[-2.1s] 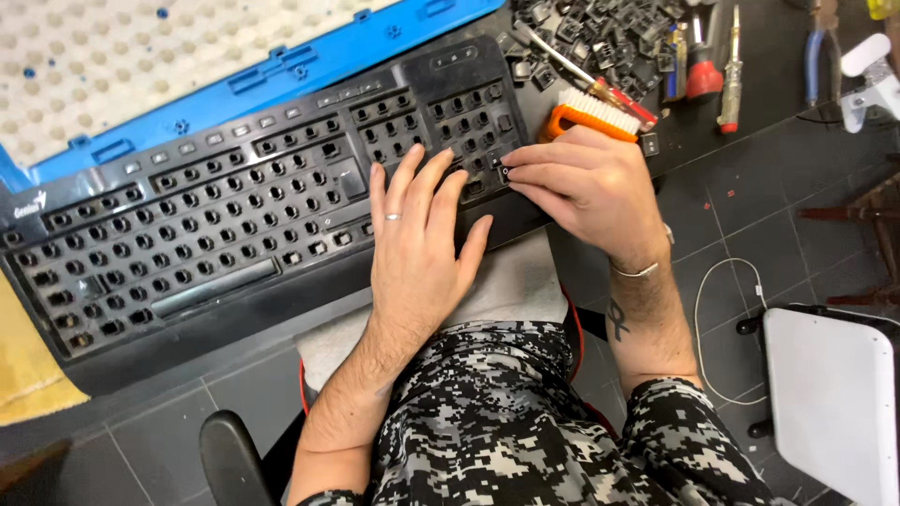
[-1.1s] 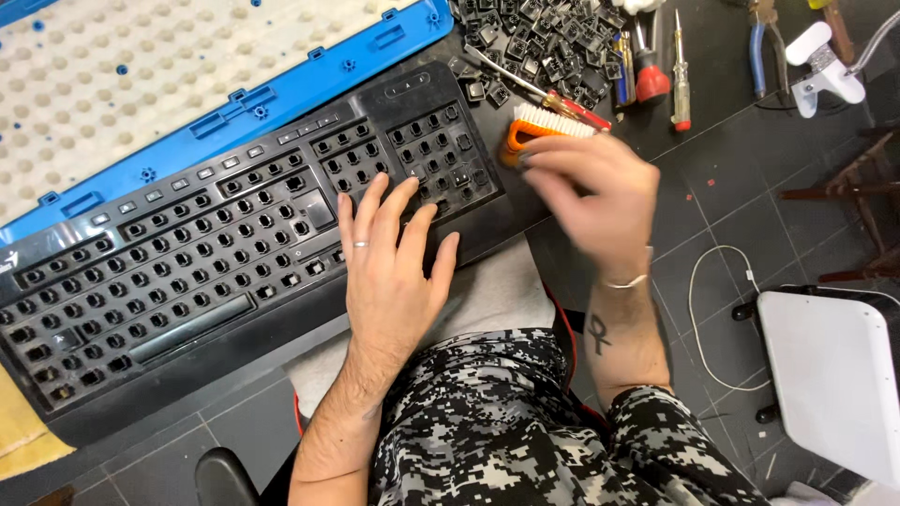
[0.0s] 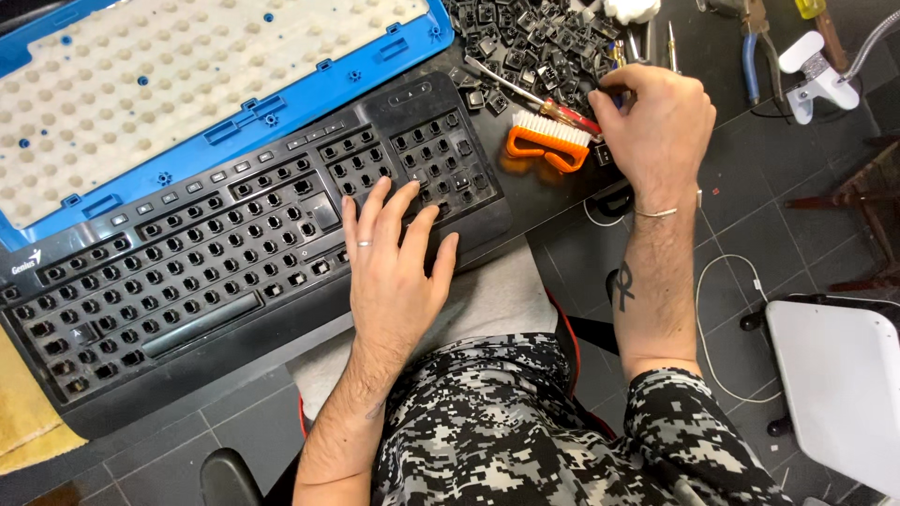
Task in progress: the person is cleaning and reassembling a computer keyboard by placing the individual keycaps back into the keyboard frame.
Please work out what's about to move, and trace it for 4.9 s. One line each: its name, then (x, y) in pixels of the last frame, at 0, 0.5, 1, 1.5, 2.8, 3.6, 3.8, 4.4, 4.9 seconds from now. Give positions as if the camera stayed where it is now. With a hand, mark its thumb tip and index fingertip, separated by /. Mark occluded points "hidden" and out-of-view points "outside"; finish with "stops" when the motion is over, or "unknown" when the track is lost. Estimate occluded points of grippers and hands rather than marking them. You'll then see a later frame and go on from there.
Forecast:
orange nail brush with white bristles: (548, 142) (548, 142) (548, 142) (548, 142) (543, 138) (539, 146) (535, 156) (452, 229) (423, 284)
wide black zero keycap: (619, 97) (618, 90) (606, 71) (467, 217) (437, 225) (417, 238) (406, 236) (402, 256) (378, 257)
left hand: (451, 231)/(434, 210) (450, 233)/(433, 211) (449, 235)/(431, 211) (454, 238)/(422, 197) (432, 234)/(429, 218) (428, 242)/(416, 227) (416, 244)/(408, 221) (396, 257)/(396, 238) (377, 263)/(366, 234)
right hand: (594, 91)/(604, 87) (594, 95)/(598, 79) (627, 87)/(606, 59) (472, 219)/(476, 200) (531, 192)/(540, 154) (518, 195)/(526, 163) (511, 184)/(531, 173) (448, 258)/(460, 262) (413, 343)/(428, 317)

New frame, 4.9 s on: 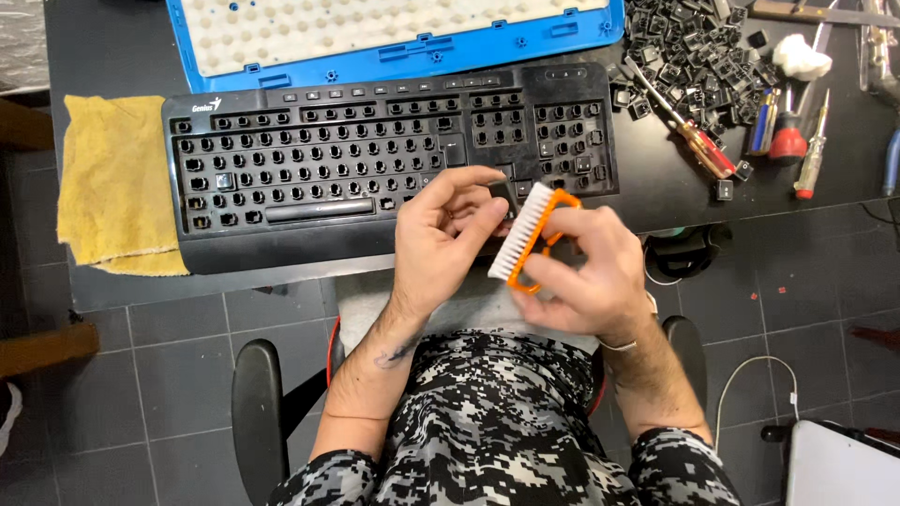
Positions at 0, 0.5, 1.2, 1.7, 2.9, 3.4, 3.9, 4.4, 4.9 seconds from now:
orange nail brush with white bristles: (532, 236) (509, 253) (497, 253) (514, 224) (539, 178) (505, 247) (478, 270) (489, 256) (485, 270)
wide black zero keycap: (502, 197) (492, 222) (472, 215) (477, 230) (492, 219) (475, 216) (464, 203) (470, 209) (452, 201)
left hand: (499, 201)/(499, 172) (488, 232)/(496, 206) (470, 227)/(472, 199) (479, 230)/(485, 210) (481, 223)/(490, 209) (473, 219)/(473, 204) (458, 207)/(460, 188) (467, 213)/(470, 198) (446, 204)/(445, 186)
right hand: (506, 285)/(527, 267) (488, 301)/(510, 287) (471, 309)/(497, 288) (480, 281)/(512, 257) (509, 197)/(527, 210) (484, 282)/(506, 276) (472, 302)/(486, 296) (478, 285)/(495, 281) (481, 305)/(500, 298)

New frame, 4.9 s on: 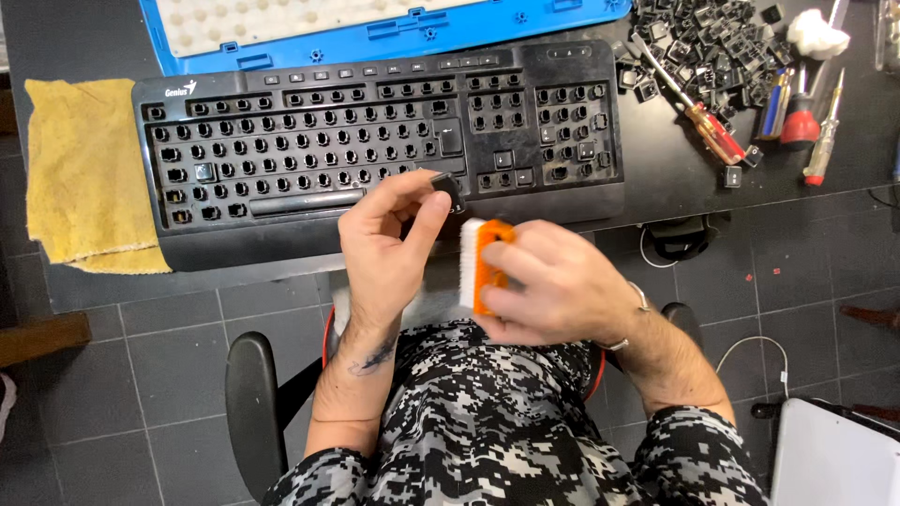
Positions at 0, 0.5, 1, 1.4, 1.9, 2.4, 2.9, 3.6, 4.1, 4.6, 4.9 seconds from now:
orange nail brush with white bristles: (482, 266) (498, 261) (552, 209) (599, 183) outside outside outside (895, 78) (892, 101) stops
wide black zero keycap: (447, 193) (470, 217) (488, 226) (502, 231) (500, 199) (508, 183) (510, 176) (508, 181) (509, 186) (567, 162) (565, 167)
left hand: (441, 196)/(440, 176) (469, 213)/(466, 204) (487, 226)/(484, 211) (502, 226)/(505, 213) (499, 200)/(498, 176) (502, 195)/(507, 160) (504, 182)/(516, 165) (500, 183)/(512, 176) (499, 187)/(511, 177) (540, 166)/(558, 164) (550, 174)/(563, 165)
right hand: (479, 302)/(498, 294) (475, 297)/(494, 296) (511, 250)/(533, 246) (552, 229)/(566, 228) (871, 141)/(876, 158) (880, 103)/(870, 123) (899, 94)/(896, 129) (879, 94)/(880, 112) outside (579, 155)/(575, 144) (576, 162)/(571, 155)

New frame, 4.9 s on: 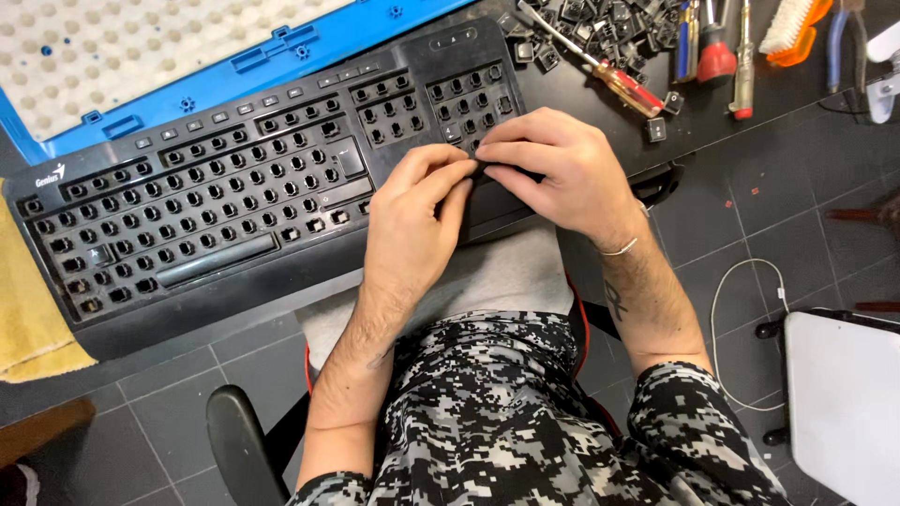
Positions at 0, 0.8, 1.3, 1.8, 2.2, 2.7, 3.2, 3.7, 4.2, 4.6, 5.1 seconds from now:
left hand: (465, 177)/(474, 166) (466, 172)/(470, 160) (466, 171)/(468, 155) (471, 172)/(472, 162) (468, 175)/(470, 161) (472, 178)/(475, 173) (471, 179)/(476, 176) (463, 183)/(440, 128) (464, 188)/(443, 129) (462, 185)/(447, 134) (462, 181)/(448, 135)
right hand: (488, 159)/(480, 154) (491, 161)/(486, 157) (493, 157)/(487, 152) (493, 159)/(489, 156) (494, 162)/(489, 159) (491, 164)/(490, 167) (485, 178)/(483, 179) stops

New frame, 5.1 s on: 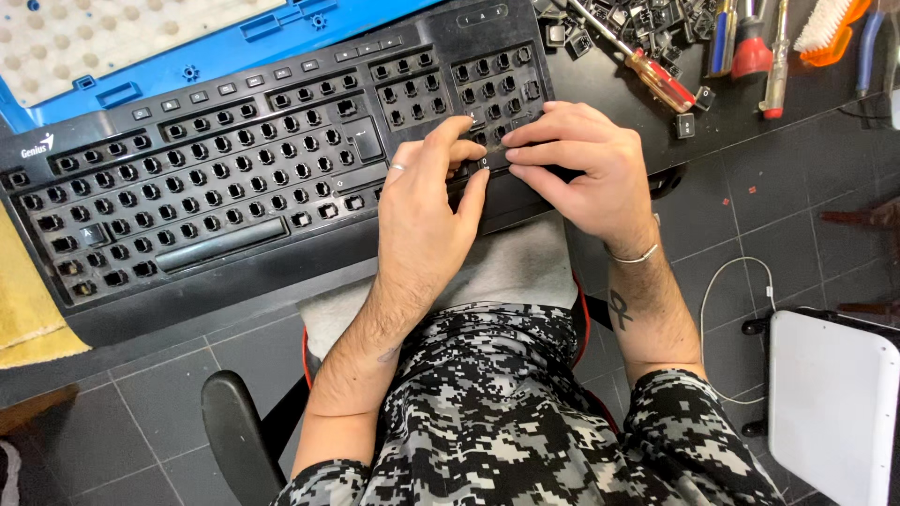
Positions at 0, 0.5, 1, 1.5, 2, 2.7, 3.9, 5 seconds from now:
wide black zero keycap: (492, 160) (494, 161) (496, 161) (495, 160) (492, 160) (491, 158) (534, 139) (525, 145)
left hand: (482, 170)/(471, 122) (480, 174)/(468, 116) (480, 173)/(474, 129) (480, 173)/(472, 127) (479, 168)/(470, 123) (478, 170)/(469, 123) (492, 183)/(483, 124) (499, 179)/(501, 134)
right hand: (507, 162)/(508, 164) (515, 162)/(527, 129) (510, 159)/(511, 136) (509, 157)/(510, 140) (502, 168)/(506, 153) (545, 137)/(563, 108) (553, 119)/(558, 101) (540, 146)/(529, 135)

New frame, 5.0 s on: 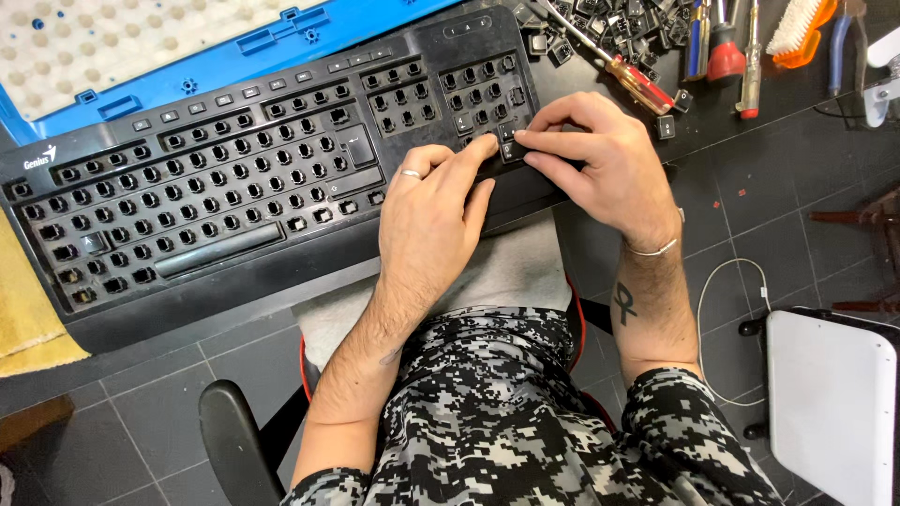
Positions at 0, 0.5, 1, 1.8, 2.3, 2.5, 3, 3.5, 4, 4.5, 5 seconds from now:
wide black zero keycap: (512, 148) (510, 146) (506, 147) (500, 149) (487, 157) stops
left hand: (489, 181)/(489, 137) (486, 184)/(481, 129) (481, 175)/(484, 131) (456, 178)/(478, 126) (476, 165)/(476, 152) (476, 165)/(477, 159) (473, 167)/(476, 163) (474, 163)/(478, 155) (467, 161)/(477, 155) (473, 165)/(477, 164) (473, 169)/(476, 150)
right hand: (527, 149)/(516, 138) (525, 146)/(515, 133) (523, 144)/(519, 141) (513, 152)/(513, 141) (496, 151)/(494, 152) (498, 149)/(490, 149) (499, 163)/(495, 165) (501, 147)/(494, 148) (498, 148)/(494, 155) stops

